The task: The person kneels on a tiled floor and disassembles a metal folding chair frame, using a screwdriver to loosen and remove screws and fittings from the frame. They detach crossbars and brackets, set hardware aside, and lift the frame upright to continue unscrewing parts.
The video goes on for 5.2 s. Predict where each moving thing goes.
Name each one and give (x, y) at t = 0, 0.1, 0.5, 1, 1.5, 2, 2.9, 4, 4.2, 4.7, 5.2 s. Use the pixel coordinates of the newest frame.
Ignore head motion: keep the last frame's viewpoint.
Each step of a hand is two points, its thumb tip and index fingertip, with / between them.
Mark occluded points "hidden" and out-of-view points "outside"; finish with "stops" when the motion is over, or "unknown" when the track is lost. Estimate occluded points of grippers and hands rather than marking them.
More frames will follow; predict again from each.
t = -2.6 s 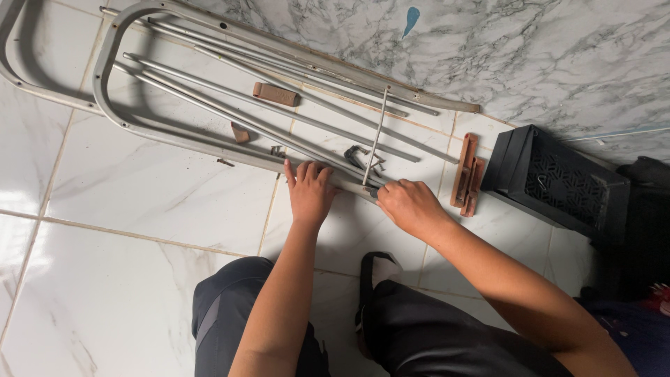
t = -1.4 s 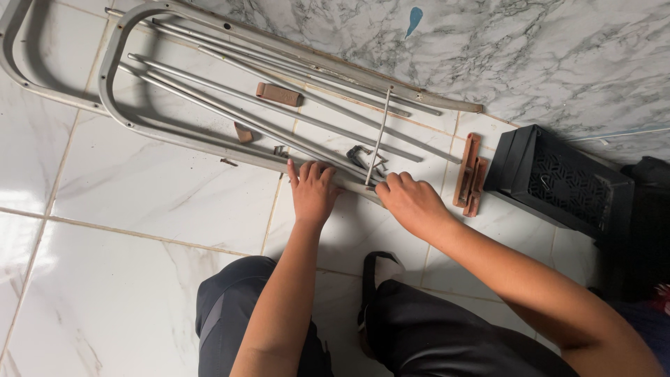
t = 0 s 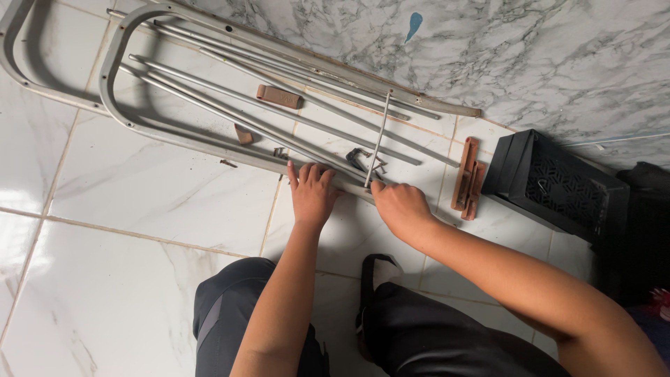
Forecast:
left hand: (339, 194)/(332, 172) (339, 194)/(333, 172) (340, 194)/(333, 172) (341, 193)/(334, 172) (340, 194)/(334, 173) (341, 195)/(333, 173) (340, 195)/(333, 173) (341, 195)/(334, 173) (342, 195)/(334, 173) (346, 196)/(344, 179) (348, 197)/(344, 180)
right hand: (389, 199)/(387, 193) (390, 199)/(389, 200) (379, 196)/(394, 203) (387, 200)/(390, 199) (395, 202)/(389, 195) (377, 199)/(394, 201) (391, 202)/(387, 200) (375, 195)/(395, 199) (389, 200)/(396, 188) (399, 194)/(395, 193) (396, 197)/(397, 194)

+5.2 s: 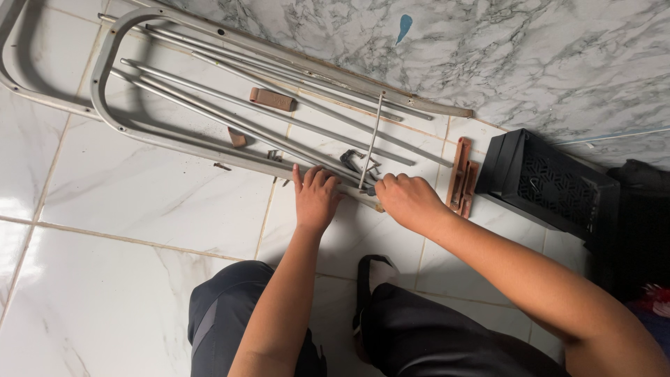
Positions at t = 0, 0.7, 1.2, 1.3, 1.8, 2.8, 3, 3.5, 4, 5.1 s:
U-shaped metal tube frame with crossbar: (261, 167) (260, 167) (261, 166) (260, 166) (255, 166) (265, 170) (265, 172) (270, 174) (274, 177) (237, 156)
black-handled screwdriver: (371, 191) (368, 192) (376, 190) (403, 167) (394, 174) (372, 163) (373, 163) (366, 170) (373, 171) (378, 165)
left hand: (342, 197)/(338, 181) (343, 196)/(338, 181) (343, 196)/(338, 181) (343, 197)/(338, 182) (352, 195)/(353, 184) (361, 197)/(363, 185) (361, 199)/(363, 186) (363, 200)/(361, 184) (344, 177)/(336, 160) (253, 161)/(280, 159)
right hand: (390, 197)/(391, 193) (372, 201)/(384, 201) (382, 194)/(393, 192) (407, 169)/(409, 167) (407, 192)/(397, 182) (364, 173)/(371, 180) (364, 173)/(371, 180) (364, 176)/(371, 179) (370, 176)/(378, 180) (372, 175)/(377, 185)

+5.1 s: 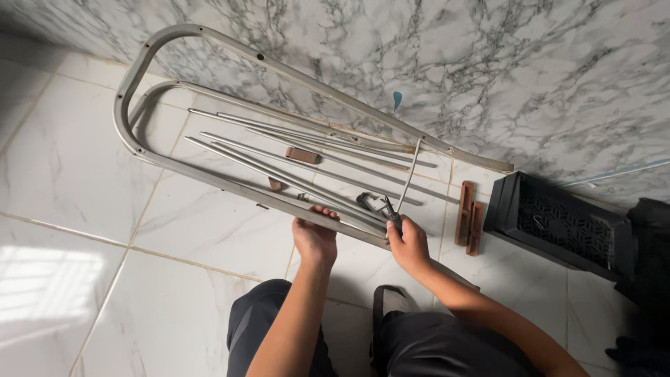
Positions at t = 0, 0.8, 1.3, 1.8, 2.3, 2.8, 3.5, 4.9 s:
U-shaped metal tube frame with crossbar: (288, 208) (266, 198) (283, 154) (352, 161) (407, 186) (367, 203) (339, 214) (327, 226)
black-handled screwdriver: (394, 216) (406, 214) (467, 170) (497, 167) (532, 251) (493, 295) (420, 244) (380, 253)
left hand: (299, 212)/(317, 210) (300, 206)/(315, 215) (313, 200)/(332, 206) (313, 196)/(341, 198) (333, 193)/(345, 199) (325, 196)/(326, 205) (343, 206)/(337, 214) (344, 235)/(335, 225)
right hand: (388, 223)/(394, 232) (395, 216)/(400, 222) (442, 165)/(448, 192) (465, 162)/(467, 194) (502, 219)/(497, 217) (487, 248)/(478, 234) (406, 248)/(412, 226) (373, 243)/(388, 239)

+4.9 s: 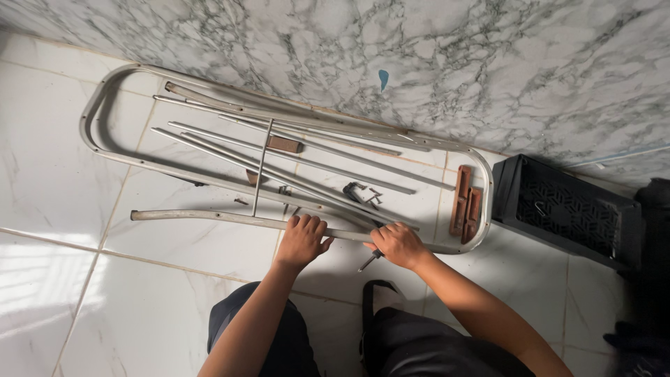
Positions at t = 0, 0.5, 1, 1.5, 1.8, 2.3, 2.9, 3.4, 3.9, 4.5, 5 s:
U-shaped metal tube frame with crossbar: (312, 229) (311, 235) (302, 235) (296, 234) stops
black-handled screwdriver: (373, 258) (369, 258) (368, 259) (396, 226) (414, 211) (398, 224) (391, 211) (370, 207) (410, 198) (410, 208) (398, 209)
black curved bracket: (351, 191) (351, 191) (351, 191) (351, 191) (351, 191) (351, 191) (351, 191) (361, 191) (418, 181) (401, 199) (381, 204)
left hand: (332, 239)/(321, 227) (332, 238)/(317, 232) (332, 239)/(318, 233) (330, 240)/(317, 234) (332, 241)/(320, 232) (333, 252)/(320, 235) (329, 253)/(320, 238) (328, 254)/(320, 237) (331, 245)/(324, 233) (359, 250)/(355, 246) (379, 231)/(373, 215)
right hand: (365, 246)/(381, 241) (362, 248)/(376, 243) (360, 249)/(374, 245) (391, 219)/(398, 218) (410, 207)/(411, 205) (390, 220)/(400, 224) (391, 211)/(391, 206) (373, 209)/(376, 204) (407, 195)/(413, 198) (397, 211)/(401, 206) (379, 216)/(384, 216)

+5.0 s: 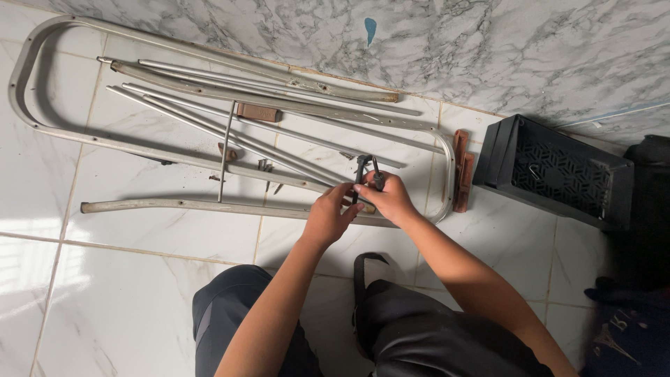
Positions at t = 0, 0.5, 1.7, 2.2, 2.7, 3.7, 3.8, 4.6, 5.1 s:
black-handled screwdriver: (378, 178) (380, 167) (480, 209) (456, 218) stops
black curved bracket: (360, 173) (343, 205) (359, 195) (366, 202) (339, 192) stops
left hand: (357, 203)/(351, 185) (343, 214)/(346, 205) (348, 217)/(348, 211) (351, 222)/(350, 212) (325, 206)/(325, 198) stops
right hand: (357, 186)/(363, 186) (372, 172)/(381, 172) (466, 214)/(467, 218) (444, 216)/(443, 225) (440, 217)/(439, 224) (441, 214)/(438, 221) (441, 213)/(438, 221) (448, 211)/(440, 220) (441, 214)/(444, 223)

